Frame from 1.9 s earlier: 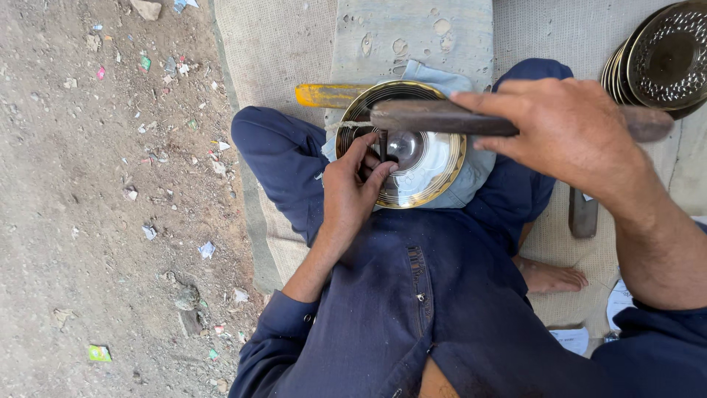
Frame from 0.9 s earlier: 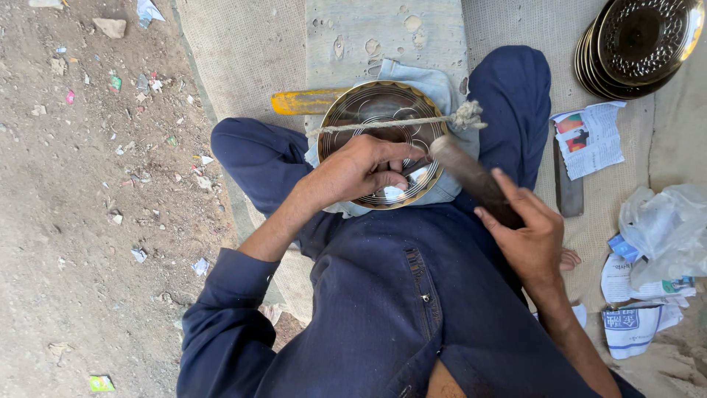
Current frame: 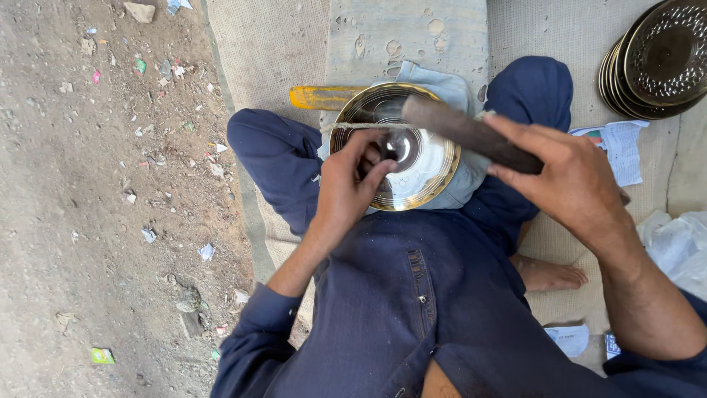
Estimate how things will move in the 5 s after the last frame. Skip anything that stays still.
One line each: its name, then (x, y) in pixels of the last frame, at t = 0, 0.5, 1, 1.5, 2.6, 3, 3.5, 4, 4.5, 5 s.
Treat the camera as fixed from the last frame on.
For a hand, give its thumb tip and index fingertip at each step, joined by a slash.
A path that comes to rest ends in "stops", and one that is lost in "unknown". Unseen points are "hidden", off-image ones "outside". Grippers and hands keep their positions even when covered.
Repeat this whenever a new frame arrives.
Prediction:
dark wooden mallet stick: (514, 153) (480, 102) (534, 113) (541, 188) (507, 198) (512, 133) (503, 103) (498, 94) (515, 120) (523, 206)
small metal chisel: (386, 147) (363, 155) (391, 148) (418, 164) (410, 159) (380, 146) (365, 153) (363, 155) (389, 150) (416, 158)
left hand: (394, 164)/(385, 134) (379, 166)/(352, 145) (401, 170)/(389, 135) (420, 190)/(439, 154) (403, 180)/(419, 149) (388, 165)/(378, 132) (379, 162)/(357, 138) (378, 162)/(351, 143) (400, 169)/(387, 136) (411, 179)/(421, 147)
right hand: (491, 174)/(490, 117) (446, 130)/(407, 77) (500, 144)/(470, 88) (513, 200)/(548, 153) (482, 211)/(494, 163) (478, 162)/(459, 105) (461, 134)/(433, 78) (444, 131)/(414, 76) (473, 143)/(463, 73) (497, 223)/(510, 170)

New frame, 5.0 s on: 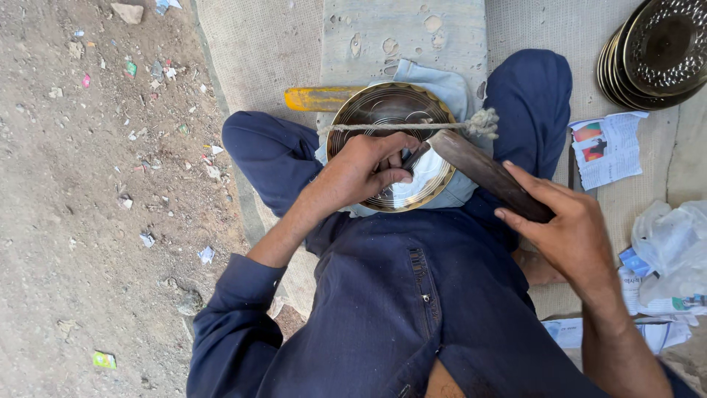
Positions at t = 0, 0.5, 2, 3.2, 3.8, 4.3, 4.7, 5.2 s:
dark wooden mallet stick: (524, 202) (504, 217) (525, 180) (513, 240) (528, 227) (530, 166) (529, 135) (531, 174)
small metal chisel: (415, 157) (417, 172) (417, 159) (430, 183) (431, 181) (406, 155) (385, 151) (411, 160)
left hand: (411, 179)/(420, 146) (408, 188)/(432, 163) (422, 182)/(428, 144) (416, 199)/(441, 178) (420, 197)/(446, 173) (407, 174)/(409, 140) (396, 170)/(382, 141) (410, 180)/(421, 146)
right hand: (498, 220)/(510, 166) (480, 223)/(506, 186) (498, 199)/(500, 145) (492, 235)/(528, 207) (500, 218)/(521, 201) (496, 190)/(490, 131) (490, 168)/(462, 106) (497, 185)/(525, 126)

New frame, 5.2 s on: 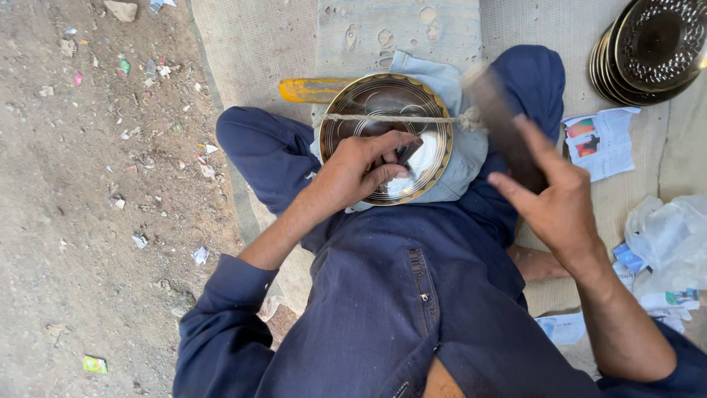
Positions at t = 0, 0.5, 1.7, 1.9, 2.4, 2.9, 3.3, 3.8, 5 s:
dark wooden mallet stick: (527, 166) (499, 229) (506, 239) (507, 235) (516, 173) (474, 86) (498, 115) (496, 206) (473, 81)
small metal chisel: (407, 153) (419, 177) (419, 193) (420, 189) (401, 152) (361, 146) (382, 146) (412, 172) (347, 154)
left hand: (406, 174)/(417, 138) (409, 195)/(433, 170) (406, 203)/(433, 189) (407, 200)/(434, 183) (396, 174)/(404, 141) (373, 159)/(354, 138) (387, 163)/(382, 125) (402, 188)/(425, 161) (361, 159)/(340, 151)
right hand: (493, 178)/(521, 118) (478, 240)/(500, 201) (482, 229)/(515, 204) (483, 228)/(517, 197) (488, 188)/(491, 135) (432, 115)/(411, 53) (467, 139)/(467, 67) (475, 218)/(494, 182) (425, 129)/(379, 85)

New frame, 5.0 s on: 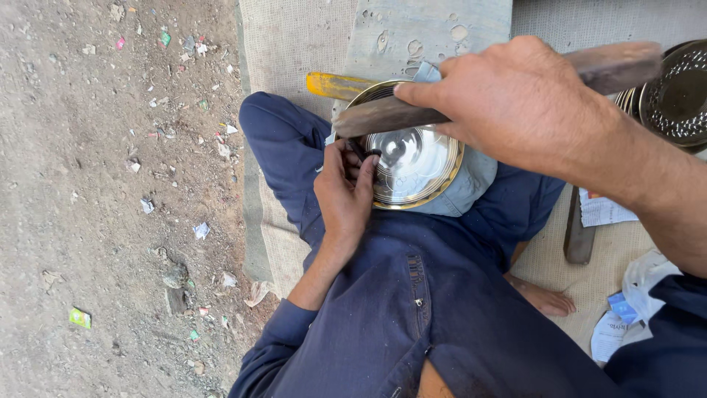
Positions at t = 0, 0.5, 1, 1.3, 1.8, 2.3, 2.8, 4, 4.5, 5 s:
dark wooden mallet stick: (497, 94) (484, 74) (480, 83) (542, 116) (547, 176) (537, 166) (522, 109) (563, 174) (561, 116) (569, 116)
small metal chisel: (360, 150) (361, 150) (371, 147) (387, 142) (421, 153) (409, 146) (373, 140) (441, 143) (424, 134) (409, 136)
left hand: (374, 157)/(354, 147) (376, 155)/(348, 138) (387, 156)/(363, 133) (398, 156)/(381, 126) (414, 168)/(436, 132) (411, 165)/(423, 127) (389, 149)/(369, 127) (438, 163)/(451, 122) (428, 154)/(424, 116) (421, 151)/(404, 121)
right hand: (442, 135)/(402, 84) (428, 118)/(391, 54) (432, 124)/(404, 52) (491, 147)/(463, 85) (515, 169)/(556, 127) (505, 176)/(532, 124) (471, 137)/(443, 81) (529, 179)/(568, 119) (518, 128)/(536, 55) (516, 144)/(486, 80)

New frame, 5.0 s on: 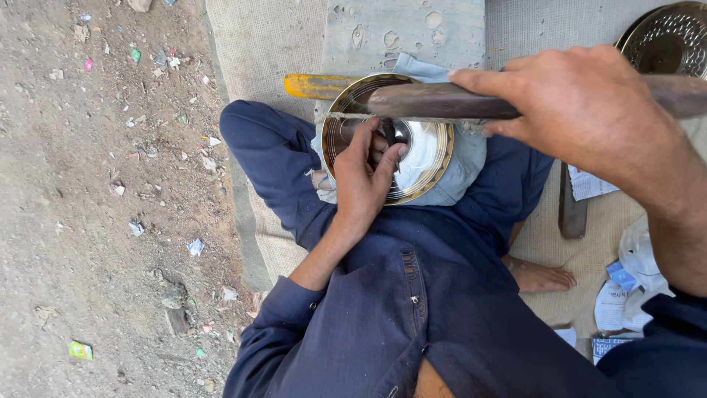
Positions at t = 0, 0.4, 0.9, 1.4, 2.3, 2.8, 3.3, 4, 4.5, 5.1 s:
dark wooden mallet stick: (541, 99) (545, 91) (549, 165) (530, 240) (560, 124) (554, 128) (554, 126) (541, 240) (501, 246) (516, 225)
small metal chisel: (389, 133) (408, 133) (429, 141) (439, 176) (416, 135) (402, 134) (412, 136) (443, 170) (435, 193) (434, 179)
left hand: (402, 146)/(382, 118) (415, 151)/(406, 117) (428, 162)/(439, 121) (429, 190)/(457, 168) (418, 157)/(423, 117) (408, 156)/(401, 119) (419, 158)/(415, 122) (431, 186)/(459, 160) (422, 201)/(453, 190) (423, 193)/(450, 173)
right hand: (493, 131)/(458, 70) (507, 124)/(501, 44) (522, 191)/(533, 126) (502, 229)/(538, 203) (522, 149)/(554, 74) (517, 160)/(506, 100) (512, 153)/(511, 81) (510, 225)/(539, 208) (482, 250)/(506, 227) (486, 235)/(511, 201)

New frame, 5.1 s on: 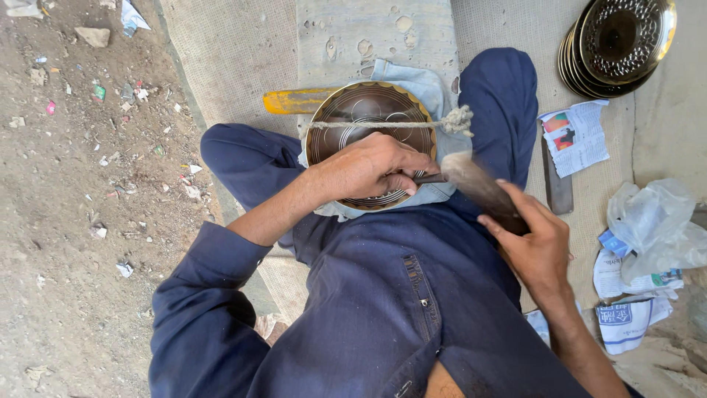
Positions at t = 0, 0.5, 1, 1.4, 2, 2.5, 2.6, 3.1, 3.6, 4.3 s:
dark wooden mallet stick: (508, 212) (515, 158) (463, 79) (471, 63) (492, 63) (521, 154) (524, 171) (511, 201) (492, 130) (474, 67)
small metal chisel: (426, 179) (400, 152) (355, 150) (345, 159) (360, 150) (405, 157) (410, 164) (409, 173) (374, 148) (346, 155)
left hand: (417, 195)/(440, 171) (400, 174)/(401, 141) (373, 165)/(355, 147) (364, 165)/(336, 150) (376, 163)/(351, 138) (402, 181)/(413, 145) (407, 182)/(425, 150) (404, 189)/(423, 160) (385, 168)/(376, 133) (362, 161)/(334, 143)
right hand: (481, 225)/(500, 189) (486, 176)/(500, 120) (424, 112)/(395, 48) (429, 119)/(380, 66) (443, 107)/(404, 53) (490, 167)/(507, 107) (492, 178)/(521, 128) (484, 197)/(499, 178) (462, 153)/(446, 91) (436, 105)/(392, 54)

